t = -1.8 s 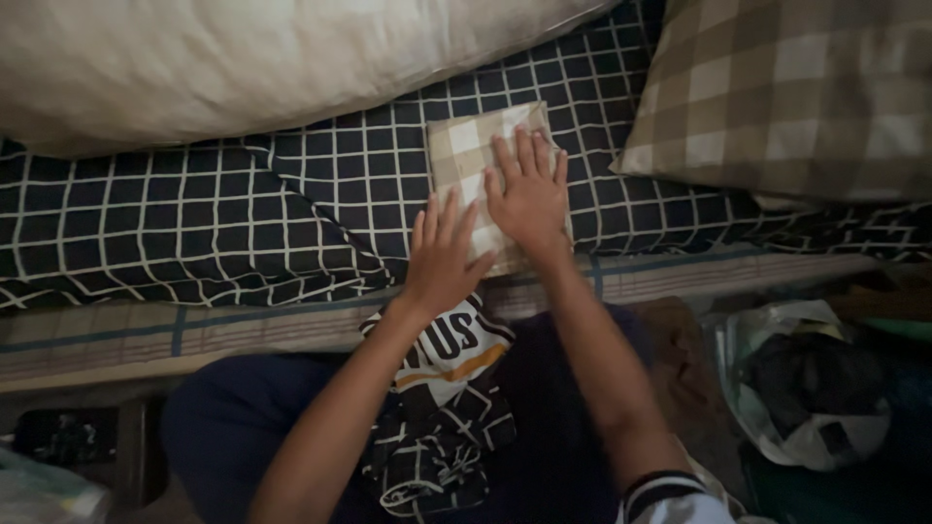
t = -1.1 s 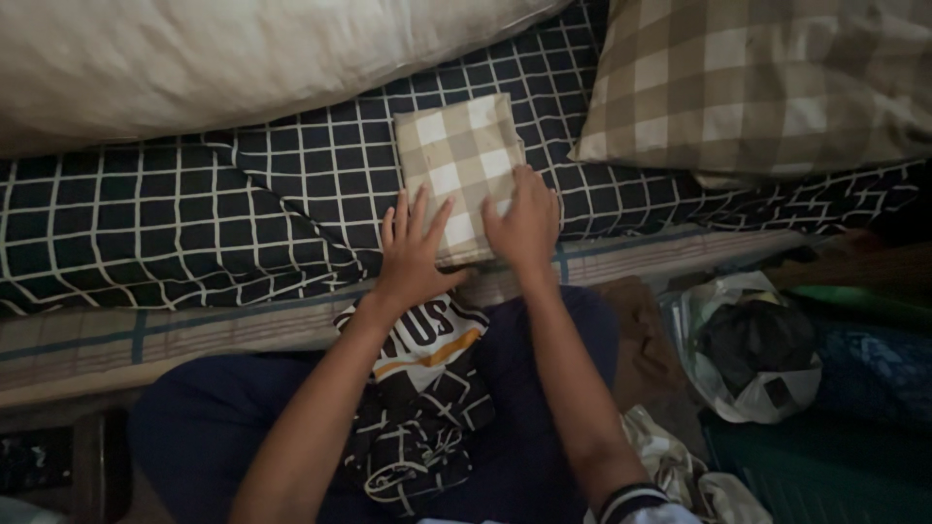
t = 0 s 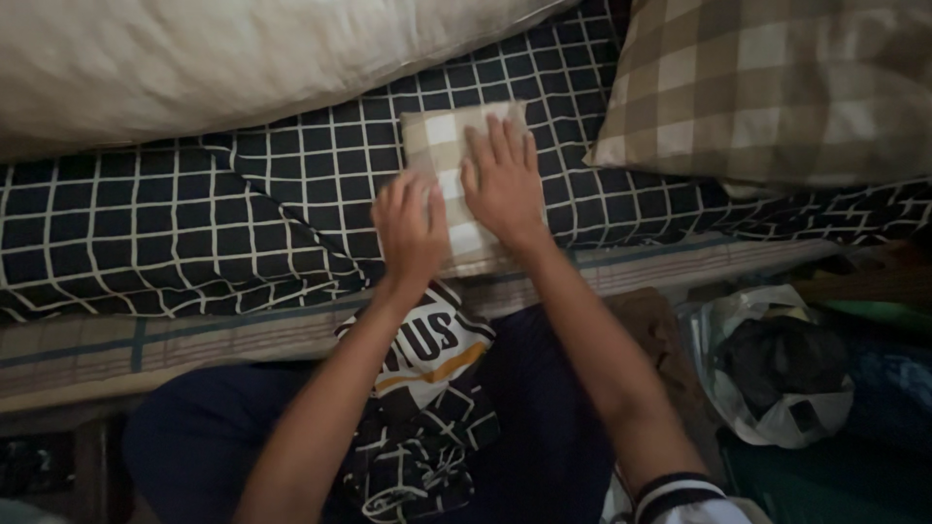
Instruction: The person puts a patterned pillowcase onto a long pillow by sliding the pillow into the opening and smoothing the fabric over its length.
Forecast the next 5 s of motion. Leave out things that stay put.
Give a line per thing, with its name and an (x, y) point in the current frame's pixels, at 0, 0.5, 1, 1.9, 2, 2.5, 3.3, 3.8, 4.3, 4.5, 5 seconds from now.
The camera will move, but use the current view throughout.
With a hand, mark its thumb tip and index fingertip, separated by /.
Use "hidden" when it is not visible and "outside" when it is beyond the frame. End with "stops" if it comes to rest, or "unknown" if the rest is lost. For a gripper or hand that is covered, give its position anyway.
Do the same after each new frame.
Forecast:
left hand: (436, 195)/(431, 184) (457, 149)/(436, 117) (471, 280)/(482, 235) (469, 264)/(473, 252) (466, 261)/(468, 251) (473, 252)/(468, 243) (468, 165)/(457, 121) (399, 146)/(377, 120) (420, 143)/(406, 110) (391, 137)/(376, 109) (376, 163)/(348, 133)
right hand: (464, 162)/(472, 123) (471, 147)/(484, 113) (481, 159)/(489, 127) (503, 269)/(489, 253) (506, 278)/(491, 253) (495, 245)/(499, 241) (466, 139)/(467, 112) (484, 141)/(496, 112) stops

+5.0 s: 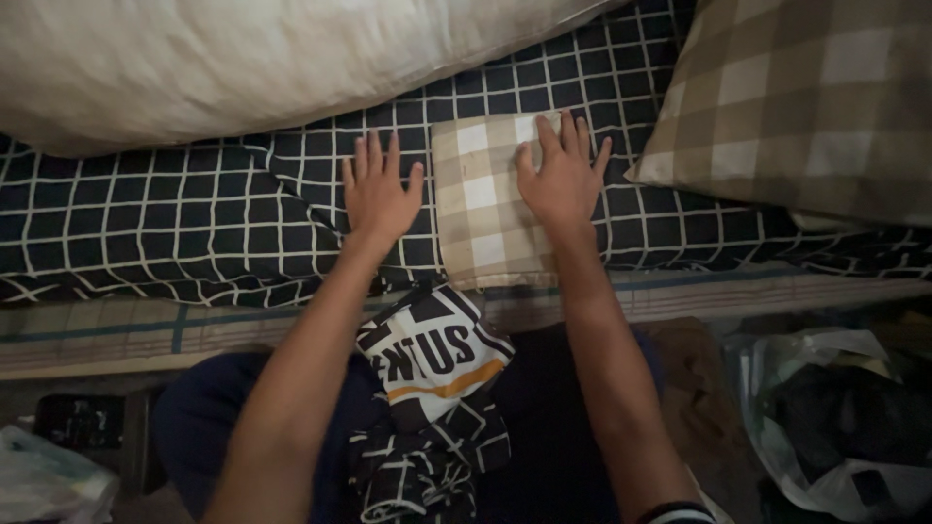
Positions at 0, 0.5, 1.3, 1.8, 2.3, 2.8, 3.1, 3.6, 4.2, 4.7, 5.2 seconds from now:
beige checked folded cloth: (501, 201) (497, 206) (520, 96) (476, 203) (481, 207) (483, 203) (479, 200) (475, 207) (474, 209) (476, 216) (479, 217)
left hand: (417, 166)/(391, 134) (454, 192)/(441, 153) (425, 107)/(417, 55) (407, 264)/(445, 231) (436, 226)/(450, 203) (515, 139)/(501, 117) (507, 113)/(494, 115) (542, 171)/(535, 120) (480, 159)/(475, 112) (463, 198)/(442, 143) (465, 199)/(444, 145)
right hand: (525, 152)/(543, 121) (523, 190)/(563, 152) (559, 140)/(637, 81) (524, 256)/(514, 213) (561, 261)/(523, 244) (534, 251)/(557, 260) (542, 254)/(547, 259) (548, 264)/(552, 268) (535, 268)/(546, 260) (493, 207)/(516, 153) (504, 210)/(529, 164)

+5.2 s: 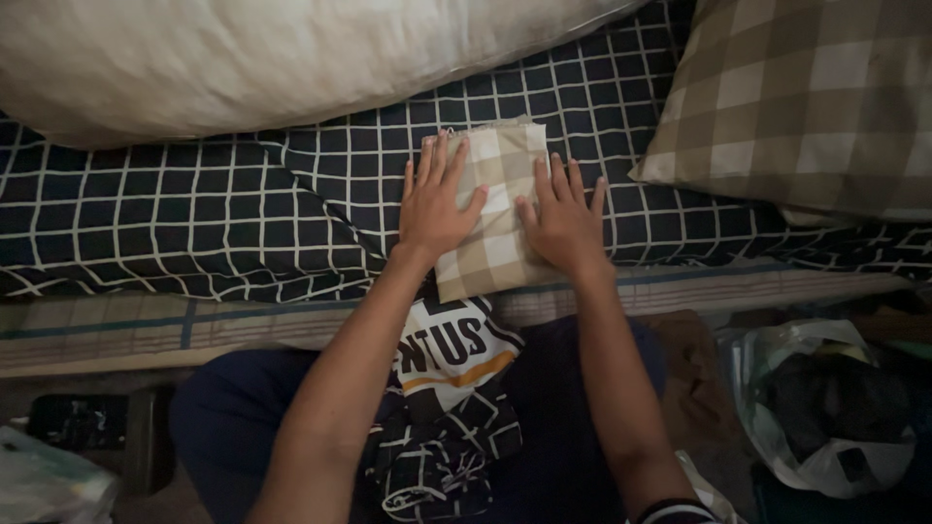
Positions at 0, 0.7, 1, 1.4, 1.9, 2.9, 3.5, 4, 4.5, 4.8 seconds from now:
beige checked folded cloth: (495, 208) (492, 214) (488, 205) (491, 197) (488, 161) (544, 213) (744, 448) (802, 407) (730, 371) (733, 366)
left hand: (483, 190)/(463, 138) (424, 285)/(450, 237) (416, 269)/(460, 225) (436, 239)/(442, 215) (448, 141)/(423, 147) (549, 214)/(526, 172) (805, 463)/(777, 418) (766, 366)/(747, 307) (707, 350)/(727, 302) (710, 353)/(725, 301)
right hand: (519, 201)/(543, 158) (561, 246)/(540, 196) (560, 266)/(531, 192) (549, 239)/(540, 201) (533, 157)/(544, 170) (572, 222)/(612, 177) (780, 457)/(771, 423) (823, 467)/(839, 453) (753, 400)/(747, 395) (768, 397)/(770, 390)

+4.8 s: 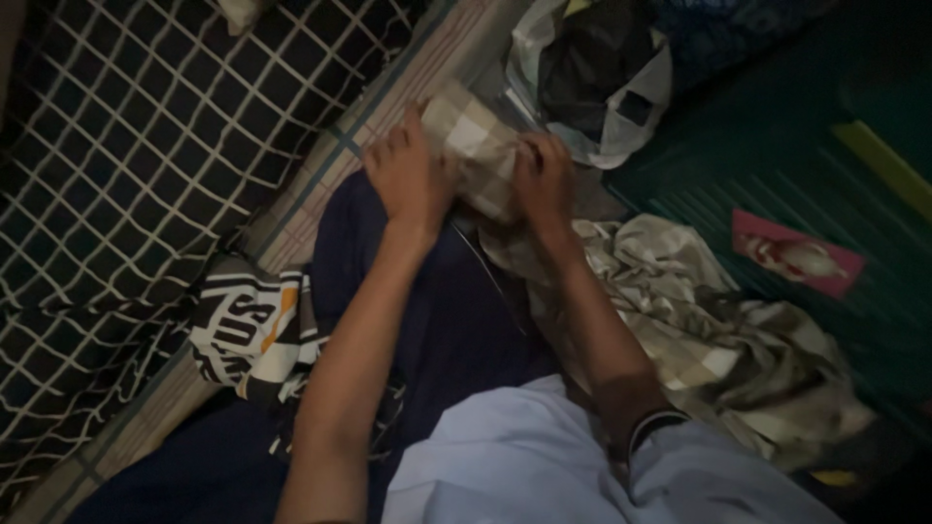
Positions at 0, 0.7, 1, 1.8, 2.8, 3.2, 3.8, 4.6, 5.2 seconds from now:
beige checked folded cloth: (475, 150) (424, 173) stops
black grid-patterned pillowcase: (344, 416) (344, 416) (344, 416) (344, 416) (275, 394) (250, 391) (226, 396) (250, 328) (261, 291)
black and white Juventus cloth: (250, 327) (250, 327) (250, 327) (210, 374) (64, 434) stops
left hand: (449, 156)/(413, 100) (413, 145)/(398, 115) (167, 315)/(135, 297) (214, 368)/(153, 342) (241, 425)/(218, 401) (125, 468)/(77, 435) (107, 473)/(119, 451) (160, 470)/(94, 449) (75, 398)/(28, 378)
right hand: (525, 149)/(523, 141) (492, 156)/(488, 132) (331, 255)/(320, 249) (195, 368)/(158, 367) (214, 384)/(194, 356) (259, 374)/(269, 369) (187, 450)/(186, 448) (300, 240)/(291, 240) (337, 199)/(336, 170)

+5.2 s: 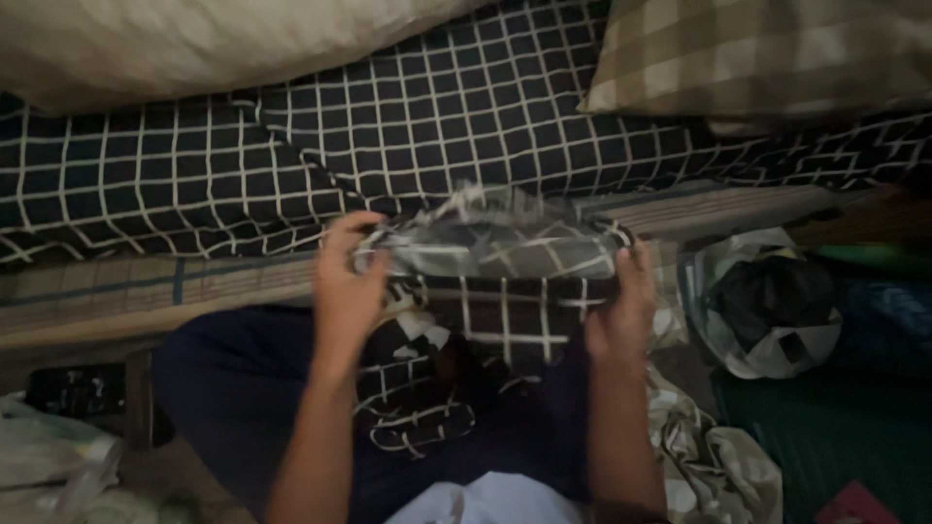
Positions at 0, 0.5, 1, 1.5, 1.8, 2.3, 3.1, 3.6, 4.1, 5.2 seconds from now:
black grid-patterned pillowcase: (502, 269) (457, 261) outside (255, 113) (287, 151) (308, 161) (214, 141) (89, 164) (159, 161) (169, 183)
long white bolster pillow: (211, 41) (211, 41) (211, 41) (211, 41) (211, 41) (211, 41) (211, 41) (211, 41) (211, 41) outside
left hand: (399, 248)/(389, 217) (451, 203)/(456, 185) (447, 204)/(417, 100) (127, 171)/(149, 142) (146, 222)/(97, 211) (326, 139)/(316, 129) (130, 102)/(12, 65) (208, 133)/(181, 123) (261, 127)/(247, 123) (71, 103)/(108, 110)
right hand: (616, 255)/(618, 236) (453, 292)/(465, 228) outside (377, 32)/outside (421, 39)/(421, 25) (455, 108)/(444, 78) (367, 134)/(328, 101) (248, 136)/(225, 112) (169, 1)/outside outside

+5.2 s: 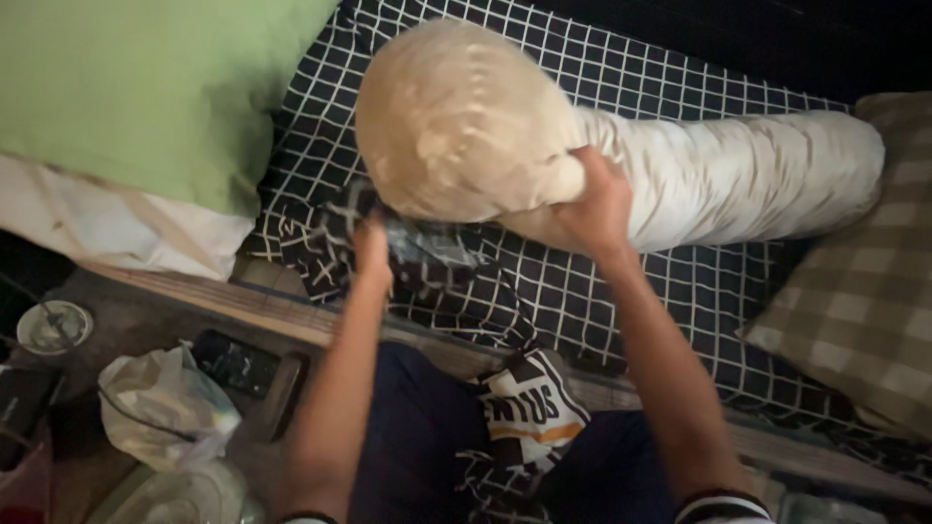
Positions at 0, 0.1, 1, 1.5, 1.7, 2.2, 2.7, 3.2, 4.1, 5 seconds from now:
black grid-patterned pillowcase: (393, 262) (381, 246) (325, 205) (318, 189) (310, 190) (334, 190) (320, 199) (319, 214) (339, 190) (342, 198)
long white bolster pillow: (619, 175) (625, 166) (642, 189) (634, 177) (623, 178) (635, 179) (617, 188) (621, 199) (606, 192) (606, 197)
left hand: (377, 197)/(385, 203) (351, 166)/(369, 168) (416, 171)/(408, 126) (363, 260)/(328, 238) (361, 260)/(334, 255) (442, 244)/(424, 233) (391, 229)/(364, 225) (370, 185)/(357, 176) (385, 238)/(364, 224) (413, 234)/(398, 228)
right hand: (554, 187)/(565, 153) (565, 181)/(579, 150) (505, 229)/(511, 208) (474, 225)/(489, 176) (456, 234)/(472, 150) (465, 182)/(457, 130) (445, 240)/(438, 201) (450, 267)/(458, 205) (430, 243)/(440, 167) (435, 251)/(446, 187)

